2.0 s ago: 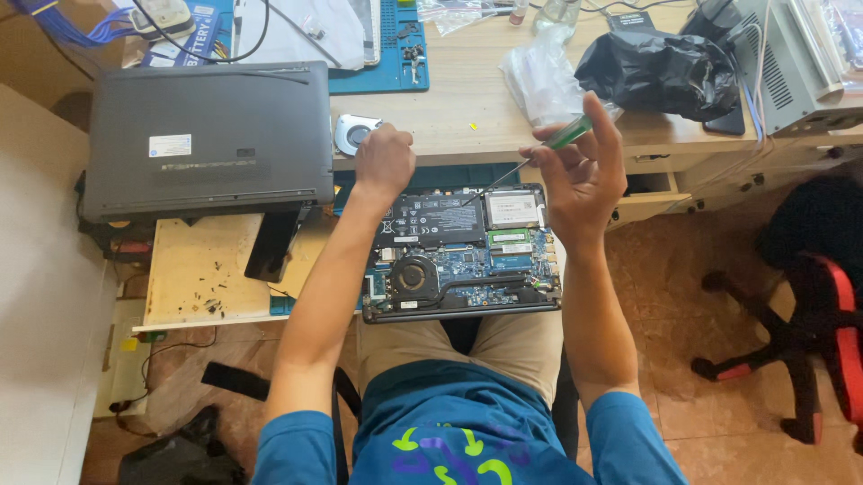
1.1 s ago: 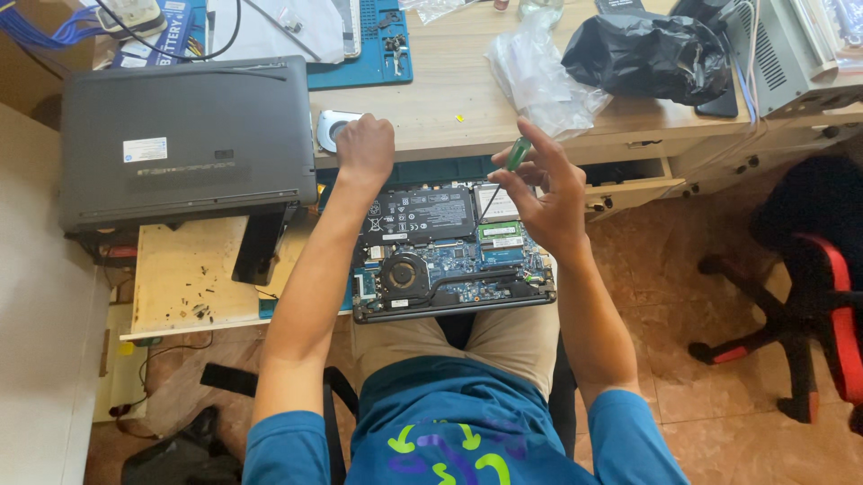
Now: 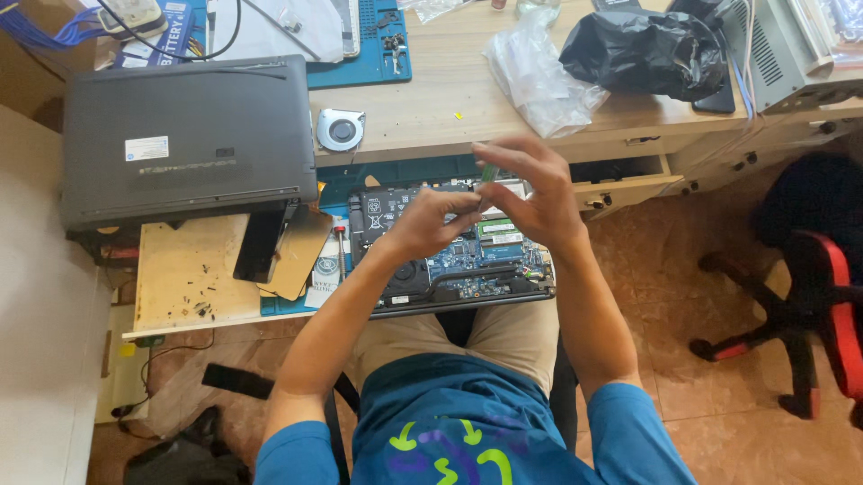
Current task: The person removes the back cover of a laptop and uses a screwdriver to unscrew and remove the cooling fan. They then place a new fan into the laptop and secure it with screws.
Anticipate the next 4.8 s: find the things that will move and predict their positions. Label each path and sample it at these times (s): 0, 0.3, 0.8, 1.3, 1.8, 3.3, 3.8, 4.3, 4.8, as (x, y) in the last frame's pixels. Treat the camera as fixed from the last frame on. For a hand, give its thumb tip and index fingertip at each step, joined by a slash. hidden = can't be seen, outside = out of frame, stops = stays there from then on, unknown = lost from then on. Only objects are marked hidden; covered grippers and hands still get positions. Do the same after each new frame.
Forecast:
green-handled screwdriver: (484, 183) (489, 182) (495, 180) (494, 175) (502, 175) (495, 176) (496, 179) (505, 183) (493, 180)
left hand: (480, 217)/(496, 203) (483, 204)/(496, 196) (490, 207)/(492, 199) (492, 211)/(498, 194) (491, 213)/(496, 194) (469, 216)/(474, 202) (463, 217)/(470, 206) (438, 208)/(443, 196) (431, 210)/(434, 199)
right hand: (473, 187)/(473, 147) (485, 174)/(482, 139) (500, 172)/(498, 133) (499, 170)/(497, 134) (488, 172)/(507, 133) (492, 166)/(498, 143) (489, 171)/(497, 145) (495, 165)/(513, 148) (488, 167)/(490, 147)

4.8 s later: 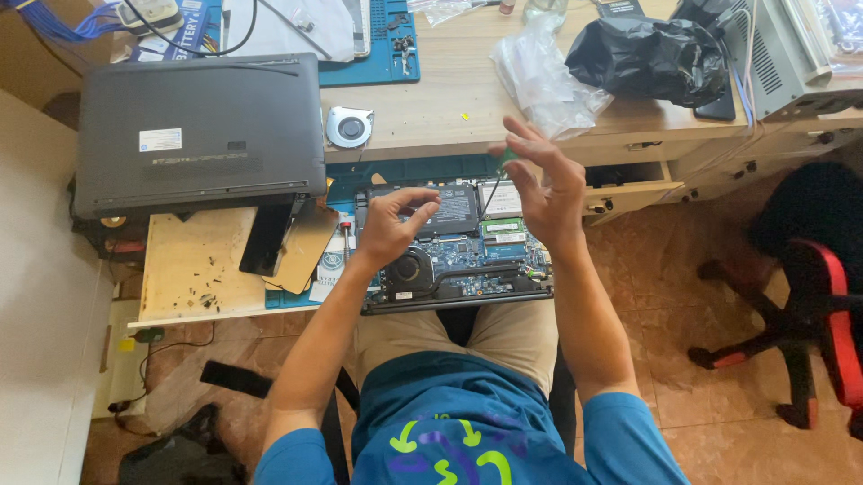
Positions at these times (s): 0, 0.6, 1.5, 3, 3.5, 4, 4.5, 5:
green-handled screwdriver: (500, 174) (504, 176) (471, 216) (376, 245) (388, 233) (375, 255) (358, 270) (372, 252)
left hand: (437, 205)/(441, 194) (441, 206)/(446, 195) (390, 251)/(422, 259) (351, 263)/(385, 265) (347, 269)/(387, 269) (350, 267)/(389, 272) (353, 273)/(384, 269) (386, 267)/(396, 261)
right hand: (496, 162)/(498, 142) (503, 161)/(510, 143) (487, 209)/(525, 165) (378, 243)/(362, 222) (389, 220)/(390, 186) (373, 253)/(362, 233) (362, 260)/(342, 253) (364, 245)/(345, 226)

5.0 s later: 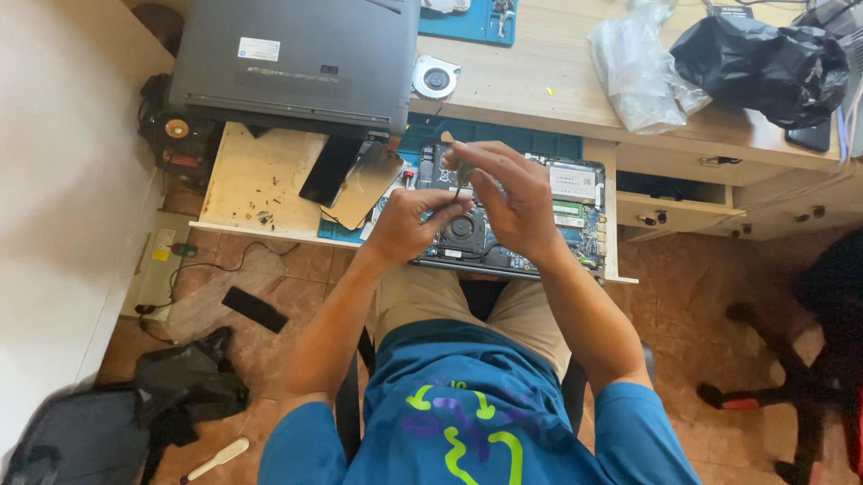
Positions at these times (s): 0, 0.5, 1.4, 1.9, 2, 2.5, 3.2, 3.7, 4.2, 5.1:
green-handled screwdriver: (460, 186) (462, 193) (460, 192) (471, 184) (472, 183) (492, 176) (640, 112) (657, 112) (627, 93) (572, 68)
left hand: (462, 209)/(473, 205) (463, 212)/(462, 212) (459, 214)/(464, 213) (422, 229)/(444, 213) (425, 236)/(446, 220) (440, 231)/(442, 221) (482, 79)/(483, 68) (485, 73)/(479, 68) (468, 113)/(475, 101) (445, 211)/(444, 200)
right hand: (463, 172)/(451, 148) (449, 198)/(453, 150) (458, 201)/(459, 147) (462, 192)/(475, 139) (462, 189)/(476, 135) (492, 176)/(518, 121) (669, 109)/(736, 93) (694, 104)/(760, 90) (632, 92)/(646, 95) (545, 124)/(555, 93)

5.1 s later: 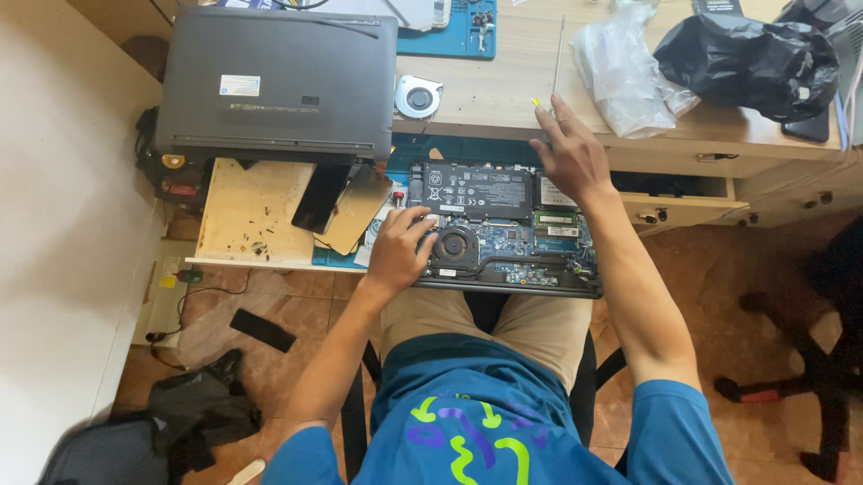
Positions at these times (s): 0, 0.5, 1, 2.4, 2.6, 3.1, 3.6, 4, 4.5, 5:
black cooling fan: (454, 247) (454, 247) (454, 246) (525, 87) (525, 78) stops
silver cooling fan: (418, 98) (418, 98) (418, 98) (418, 98) (418, 98) (418, 98) (419, 102) (425, 102) (451, 168) (435, 206)
left hand: (436, 234)/(435, 222) (440, 227)/(438, 228) (441, 227)/(439, 228) (417, 249)/(422, 244) (413, 253)/(420, 250) (407, 256)/(414, 252) (398, 261)/(405, 257) (398, 261)/(405, 257) (404, 238)/(414, 224) (424, 210)/(423, 192)
right hand: (532, 139)/(538, 109) (509, 190)/(503, 169) (468, 232)/(464, 216) (550, 84)/(555, 74) (548, 70)/(549, 62) (463, 95)/(462, 71) (431, 125)/(417, 98) (436, 115)/(427, 101) (465, 183)/(453, 173) (474, 205)/(451, 199)

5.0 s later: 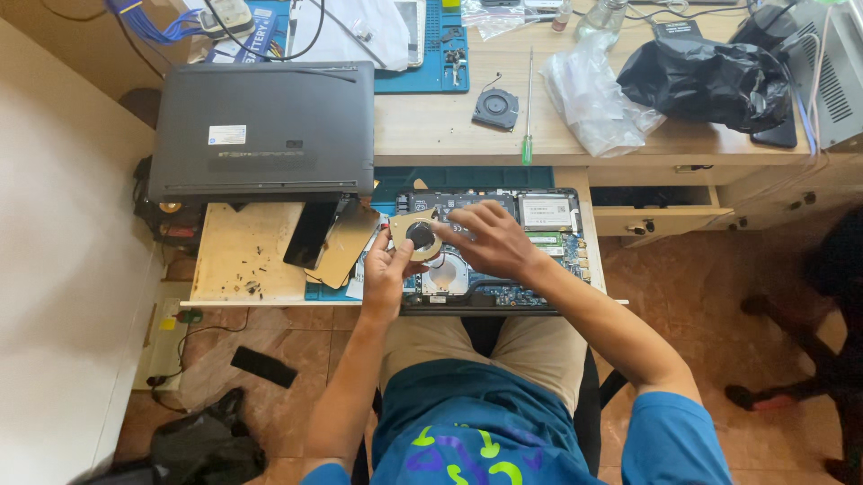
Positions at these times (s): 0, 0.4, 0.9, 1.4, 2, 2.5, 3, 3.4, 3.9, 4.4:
silver cooling fan: (418, 236) (422, 238) (421, 237) (422, 246) (446, 263) (441, 261) (435, 254) (438, 268) stops
left hand: (408, 240)/(407, 223) (400, 239)/(409, 223) (403, 243)/(408, 225) (412, 256)/(409, 242) (426, 268)/(429, 256) (424, 273)/(424, 264) (425, 276)/(420, 261) (388, 252)/(408, 237) (420, 245)/(411, 216) (419, 256)/(420, 247)
right hand: (456, 232)/(432, 229) (466, 231)/(452, 214) (448, 255)/(437, 227) (440, 246)/(439, 240) (450, 234)/(442, 232) (465, 223)/(449, 212) (460, 240)/(454, 226) (452, 250)/(445, 237) (450, 257)/(446, 244) (450, 259)/(445, 247)

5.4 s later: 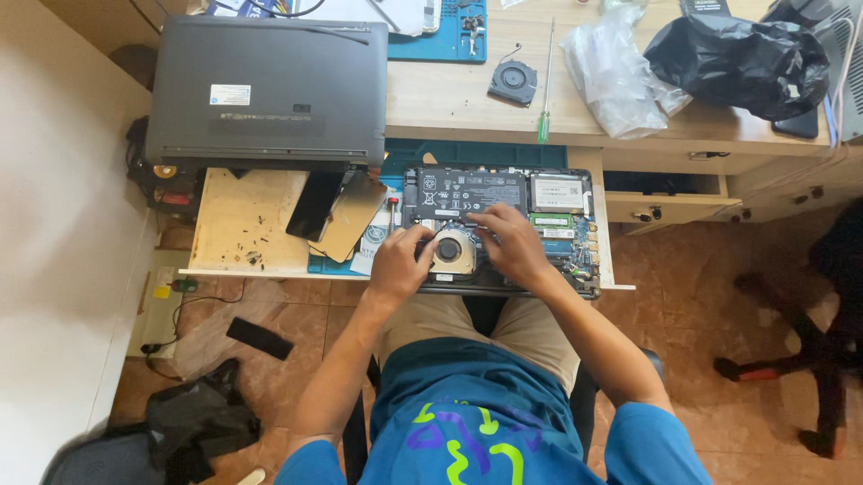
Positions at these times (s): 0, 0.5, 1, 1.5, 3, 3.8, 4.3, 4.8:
left hand: (436, 244)/(435, 237) (439, 254)/(436, 236) (441, 254)/(436, 236) (442, 256)/(437, 241) (435, 284)/(428, 279) (434, 282)/(428, 279) (436, 285)/(429, 280) (437, 285)/(433, 270)
right hand: (477, 230)/(470, 220) (493, 266)/(491, 259) (493, 257)/(487, 251) (466, 250)/(463, 234) (452, 263)/(446, 229) (453, 275)/(443, 237) (444, 273)/(445, 236) (449, 293)/(449, 270)

